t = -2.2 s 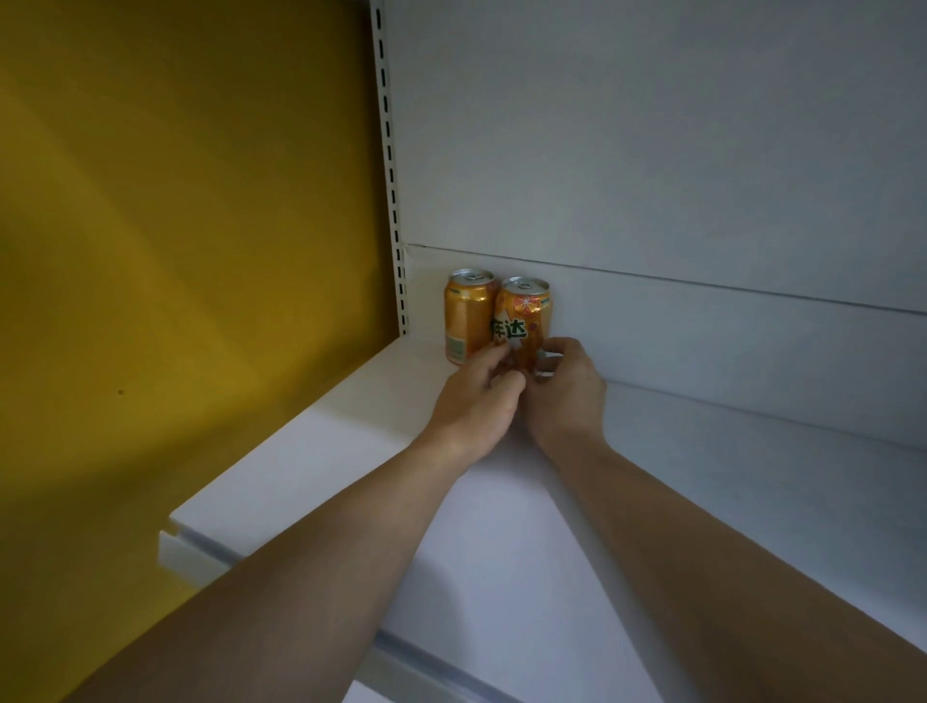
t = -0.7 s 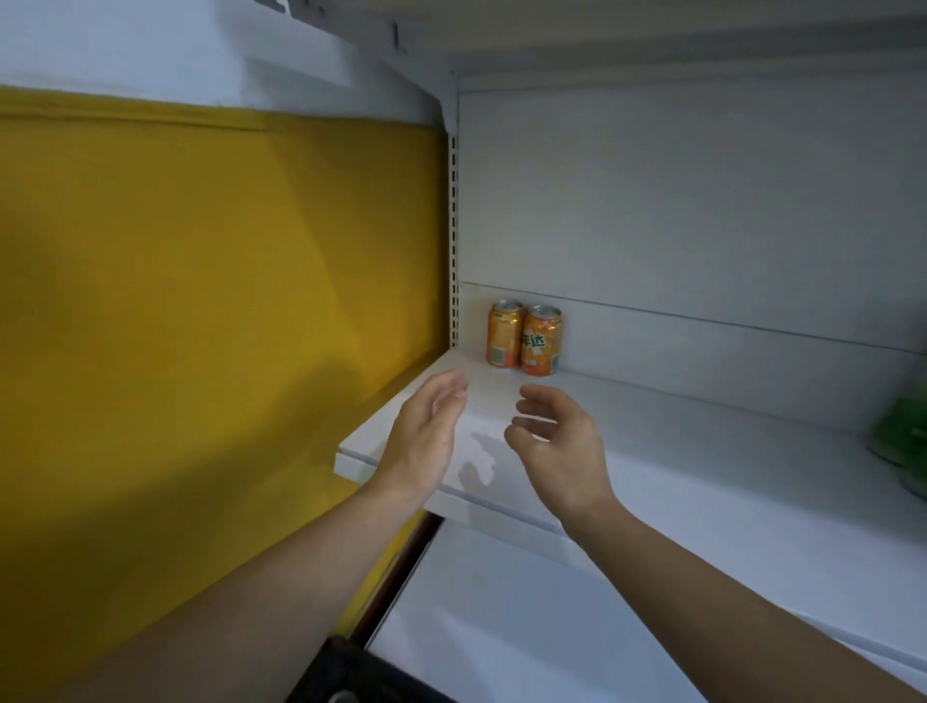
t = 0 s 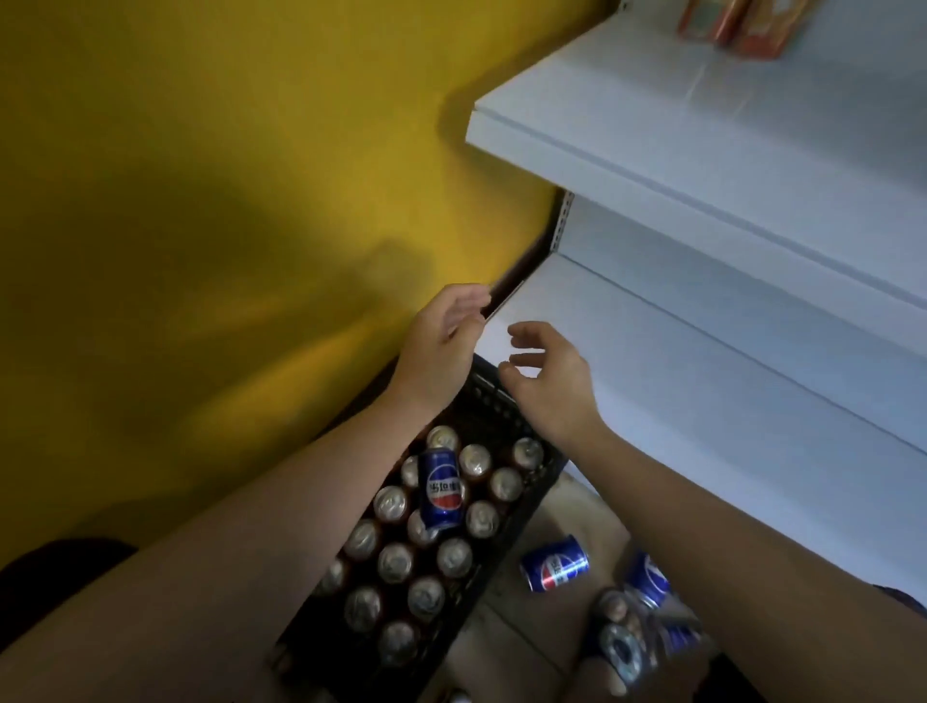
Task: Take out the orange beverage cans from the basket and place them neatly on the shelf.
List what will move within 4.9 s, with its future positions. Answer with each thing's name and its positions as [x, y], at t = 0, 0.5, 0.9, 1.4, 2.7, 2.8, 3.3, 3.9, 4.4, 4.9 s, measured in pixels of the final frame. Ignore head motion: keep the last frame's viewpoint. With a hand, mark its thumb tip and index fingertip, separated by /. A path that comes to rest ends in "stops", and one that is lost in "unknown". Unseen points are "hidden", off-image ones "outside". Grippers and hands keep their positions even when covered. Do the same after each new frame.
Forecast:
orange Mirinda can: [475, 462] [469, 453] [467, 461] [469, 396] [722, 35] [732, 22] [720, 12] [714, 9] outside outside
left hand: [478, 316]/[490, 293] [458, 412]/[465, 390] [455, 433]/[465, 407] [464, 425]/[473, 363] [726, 84]/outside [735, 77]/outside [725, 76]/outside [641, 68]/[659, 8] [648, 65]/[657, 6] [653, 50]/outside
right hand: [505, 366]/[509, 331] [463, 461]/[466, 433] [464, 474]/[468, 440] [453, 423]/[469, 382] [704, 73]/outside [712, 58]/outside [704, 45]/[766, 1] [685, 38]/outside [695, 24]/outside [698, 18]/outside

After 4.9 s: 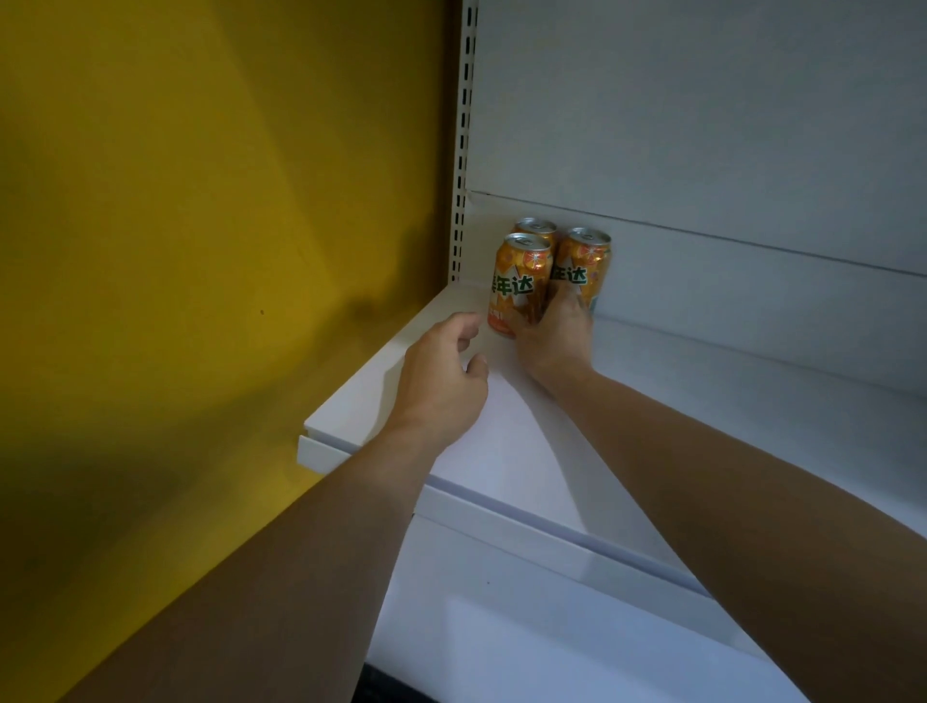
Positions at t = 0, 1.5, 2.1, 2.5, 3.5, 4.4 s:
orange Mirinda can: hidden hidden hidden hidden [551, 431] [527, 375]

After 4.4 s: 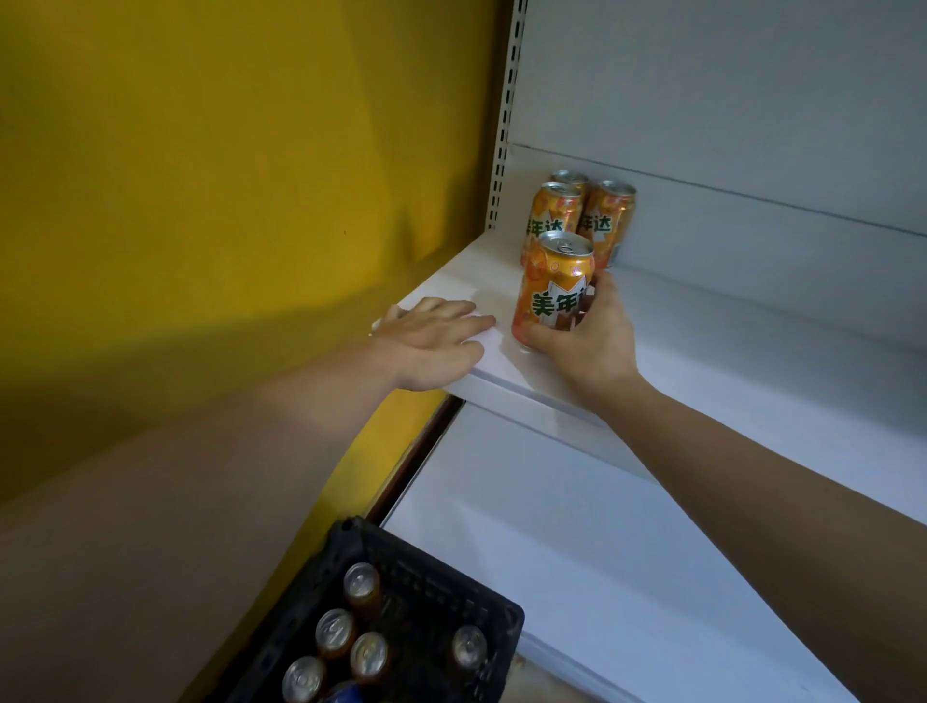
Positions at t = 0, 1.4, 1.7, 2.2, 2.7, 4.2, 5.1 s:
orange Mirinda can: [553, 291] [593, 236] stops
orange Mirinda can: [468, 649] [468, 649] [468, 649] hidden hidden [558, 361] [593, 295]
left hand: [469, 339]/[492, 312] [476, 335]/[486, 316] [464, 408]/[476, 361] [392, 562]/[405, 521] [399, 560]/[391, 548] [550, 407]/[525, 323] [525, 332]/[526, 298]
right hand: [518, 321]/[567, 274] [546, 310]/[590, 289] [477, 479]/[481, 443] [445, 641]/[437, 608] [456, 678]/[455, 652] [515, 403]/[549, 317] [563, 313]/[612, 272]

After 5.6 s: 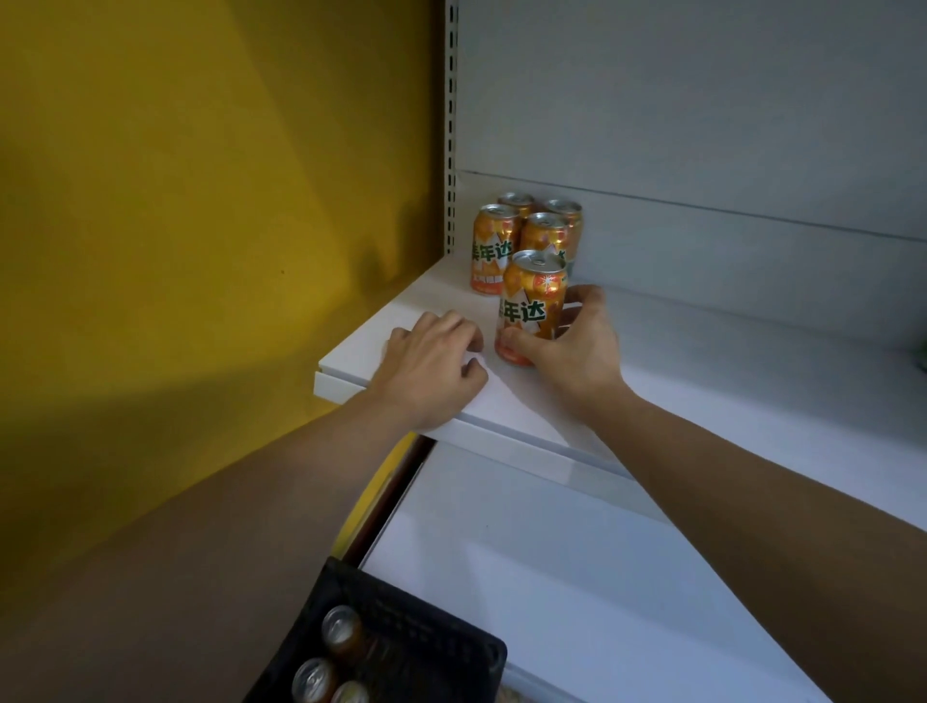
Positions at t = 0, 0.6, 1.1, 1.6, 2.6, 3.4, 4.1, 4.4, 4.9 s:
orange Mirinda can: [530, 306] [588, 291] [589, 260] [595, 252] stops
orange Mirinda can: [350, 694] [350, 694] [350, 694] [350, 694] [350, 694] [350, 694] outside [355, 692] [346, 597]
left hand: [476, 356]/[476, 347] [479, 356]/[480, 340] [478, 354]/[481, 336] [478, 354]/[481, 335] [461, 374]/[470, 357] [302, 663]/[321, 615] [282, 623]/[298, 593] [297, 641]/[327, 600] [342, 664]/[354, 537]
right hand: [500, 330]/[555, 296] [568, 306]/[614, 278] [573, 270]/[612, 257] [581, 262]/[614, 245] [542, 381]/[575, 337] outside/[369, 662] outside/[344, 677] outside/[355, 661] [331, 640]/[344, 558]

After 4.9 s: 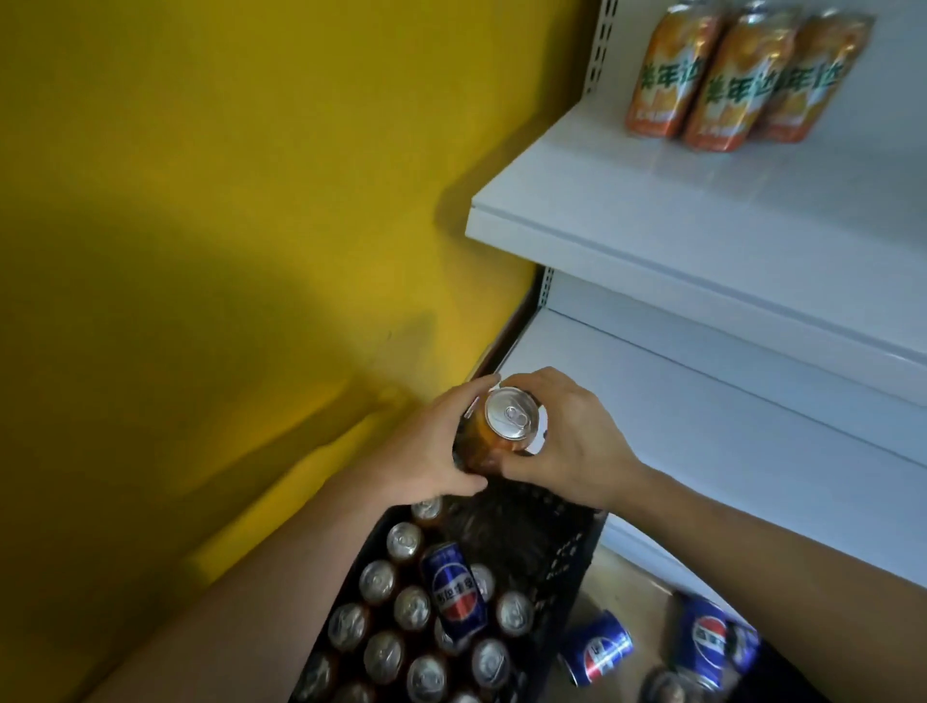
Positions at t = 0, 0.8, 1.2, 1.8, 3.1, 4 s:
orange Mirinda can: [497, 429] [620, 353] [640, 326] [648, 318] [798, 111] [791, 107]
left hand: [493, 482]/[499, 380] [644, 427]/[602, 319] [671, 406]/[628, 317] [688, 389]/[625, 284] [653, 214]/[629, 225] [643, 209]/[617, 201]
right hand: [492, 459]/[495, 396] [575, 401]/[642, 310] [646, 367]/[678, 266] [614, 352]/[690, 247] [787, 122]/[858, 68] [766, 176]/[846, 129]

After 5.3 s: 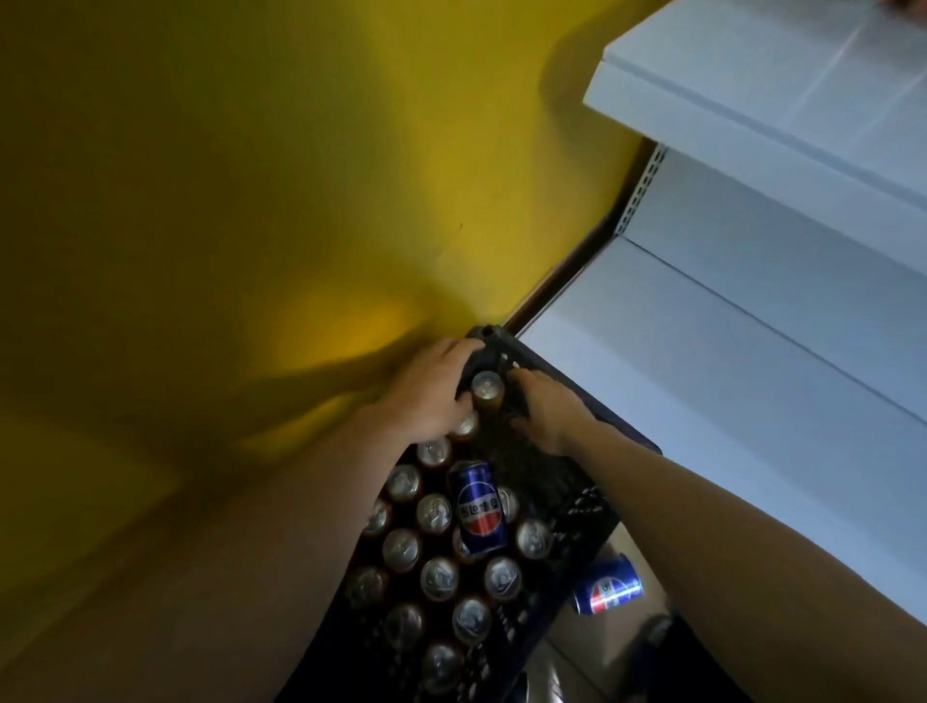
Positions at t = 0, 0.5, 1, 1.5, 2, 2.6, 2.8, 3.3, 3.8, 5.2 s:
orange Mirinda can: [488, 390] [479, 389] [498, 370] [530, 340] [660, 258] [734, 205] [745, 198] outside outside outside
left hand: [469, 391]/[481, 337] [472, 407]/[467, 355] [469, 411]/[471, 355] [507, 386]/[517, 283] [665, 339]/[623, 209] [716, 310]/[681, 193] [732, 300]/[673, 174] [893, 195]/outside outside outside
right hand: [510, 418]/[505, 381] [494, 407]/[477, 367] [496, 411]/[491, 377] [519, 360]/[541, 304] [668, 267]/[756, 174] [694, 239]/[782, 138] [680, 241]/[833, 127] outside outside outside

